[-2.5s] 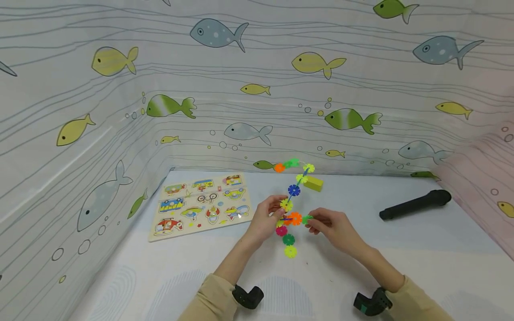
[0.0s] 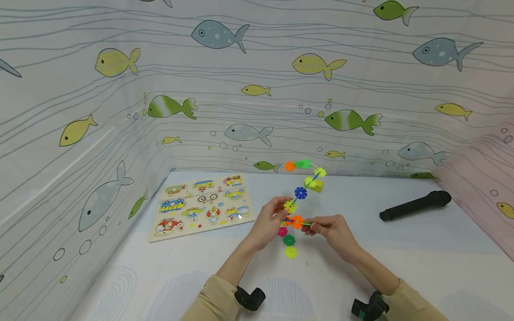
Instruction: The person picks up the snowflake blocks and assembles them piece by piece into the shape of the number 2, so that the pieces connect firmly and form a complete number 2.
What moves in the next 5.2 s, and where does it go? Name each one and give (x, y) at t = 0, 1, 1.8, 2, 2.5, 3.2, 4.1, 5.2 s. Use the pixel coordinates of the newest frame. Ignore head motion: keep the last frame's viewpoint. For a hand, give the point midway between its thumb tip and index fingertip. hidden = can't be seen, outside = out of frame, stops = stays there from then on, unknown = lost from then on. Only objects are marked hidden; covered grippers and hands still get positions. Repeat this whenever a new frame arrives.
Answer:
multicolored snowflake block chain: (300, 193) (300, 192) (293, 189) (292, 188) (291, 186) (293, 189) stops
light green snowflake block: (307, 224) (307, 219) (304, 215) (303, 215) (302, 214) (303, 218) stops
orange snowflake block: (288, 222) (288, 222) (288, 222) (288, 222) (288, 221) (307, 229) (314, 218) (313, 219)
right hand: (301, 225) (301, 219) (306, 209) (300, 212) (283, 218) (297, 230) (308, 219) (307, 218)

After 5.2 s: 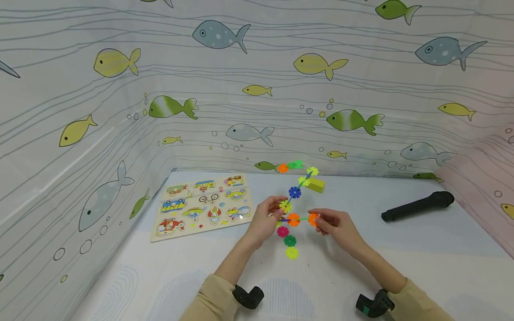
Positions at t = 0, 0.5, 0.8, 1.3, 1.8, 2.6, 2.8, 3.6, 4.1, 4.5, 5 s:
multicolored snowflake block chain: (295, 193) (295, 193) (295, 193) (295, 192) (297, 193) (293, 190) (292, 190) (278, 180) (282, 183) (287, 187) (287, 189)
light green snowflake block: (304, 220) (304, 219) (304, 220) (302, 223) (303, 223) (301, 220) (300, 219) (289, 208) (292, 212) (295, 216) (296, 217)
orange snowflake block: (314, 219) (314, 219) (314, 219) (311, 224) (311, 223) (311, 221) (310, 220) (298, 208) (301, 212) (305, 216) (304, 218)
dark green snowflake block: (290, 241) (290, 241) (290, 241) (290, 241) (290, 241) (290, 241) (290, 241) (289, 239) (300, 235) (321, 238) (324, 240)
magenta snowflake block: (283, 232) (283, 232) (283, 232) (283, 232) (283, 232) (283, 232) (283, 232) (283, 232) (288, 233) (307, 236) (312, 240)
left hand: (280, 205) (281, 205) (281, 205) (281, 204) (282, 206) (279, 203) (277, 202) (265, 194) (268, 196) (271, 200) (273, 201)
right hand: (308, 218) (308, 218) (307, 219) (304, 222) (305, 221) (301, 222) (301, 223) (275, 238) (285, 240) (304, 244) (312, 245)

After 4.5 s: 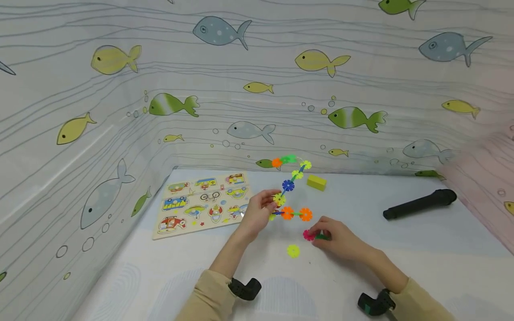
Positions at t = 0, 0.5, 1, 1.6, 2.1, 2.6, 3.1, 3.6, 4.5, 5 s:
dark green snowflake block: (322, 236) (325, 238) (328, 239) (322, 223) (320, 218) stops
right hand: (306, 242) (313, 243) (319, 244) (316, 227) (315, 224) (313, 227) (313, 227) (312, 225) (312, 228) (309, 241)

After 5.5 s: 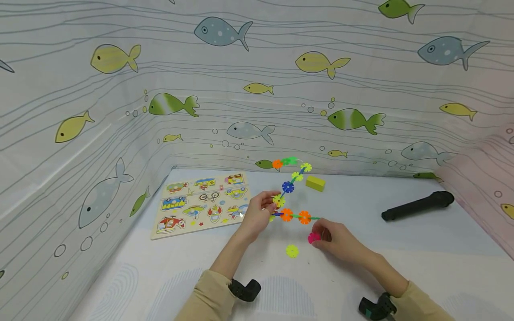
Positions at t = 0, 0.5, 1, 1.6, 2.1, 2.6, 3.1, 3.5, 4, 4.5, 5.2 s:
multicolored snowflake block chain: (288, 186) (284, 184) (285, 184) (286, 185) (286, 185) (287, 185) (290, 190) (294, 192) (292, 189) (295, 191) (296, 193)
magenta snowflake block: (314, 237) (322, 216) (322, 217) (321, 216) (321, 218) (322, 218) (324, 218) (325, 215) (326, 219) (330, 219) (333, 222)
left hand: (273, 199) (270, 197) (270, 198) (271, 198) (272, 198) (272, 198) (275, 203) (277, 203) (277, 202) (280, 204) (282, 206)
right hand: (308, 241) (316, 218) (318, 215) (317, 217) (317, 217) (317, 216) (318, 217) (319, 213) (315, 212) (311, 217) (310, 219)

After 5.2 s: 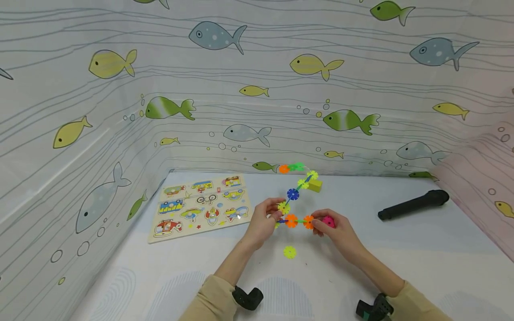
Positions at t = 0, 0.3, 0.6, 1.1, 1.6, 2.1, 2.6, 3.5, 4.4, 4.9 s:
multicolored snowflake block chain: (292, 194) (294, 195) (293, 193) (292, 192) (276, 184) (276, 184) (274, 182) (278, 187) (283, 190) (285, 193)
light green snowflake block: (300, 222) (301, 221) (301, 221) (301, 220) (284, 211) (285, 211) (284, 210) (286, 211) (291, 216) (294, 219)
orange snowflake block: (309, 222) (310, 221) (310, 221) (310, 220) (293, 212) (294, 211) (293, 210) (295, 211) (300, 216) (303, 219)
dark green snowflake block: (319, 220) (321, 219) (320, 218) (321, 220) (303, 213) (304, 212) (302, 211) (304, 213) (310, 217) (312, 220)
magenta snowflake block: (328, 222) (330, 221) (330, 221) (329, 220) (312, 214) (312, 214) (310, 212) (313, 214) (318, 218) (321, 223)
yellow snowflake block: (290, 252) (290, 252) (290, 252) (290, 252) (290, 252) (301, 258) (325, 214) (323, 214) (329, 218) (331, 224)
left hand: (278, 207) (280, 208) (279, 207) (278, 206) (261, 197) (262, 196) (260, 196) (264, 199) (268, 202) (272, 205)
right hand: (307, 220) (307, 218) (308, 218) (307, 216) (296, 237) (291, 263) (316, 218) (317, 217) (317, 219) (311, 225)

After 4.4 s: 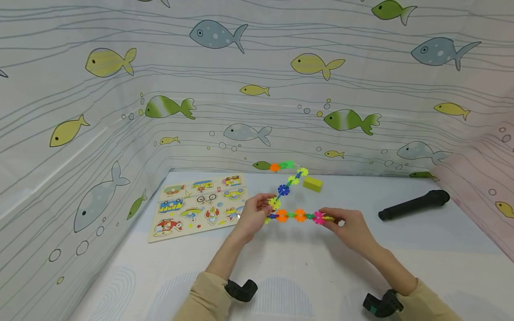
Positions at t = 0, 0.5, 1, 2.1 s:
multicolored snowflake block chain: (284, 190) (285, 192) (287, 196) (293, 219)
light green snowflake block: (292, 216) (294, 219) (297, 222) (299, 239)
orange snowflake block: (300, 216) (303, 219) (305, 222) (308, 240)
dark green snowflake block: (310, 217) (313, 220) (315, 223) (317, 238)
magenta snowflake block: (319, 218) (321, 223) (324, 226) (326, 240)
yellow snowflake block: (329, 218) (332, 224) (333, 226) (333, 237)
left hand: (268, 202) (272, 205) (273, 209) (283, 235)
right hand: (317, 219) (311, 225) (309, 229) (310, 246)

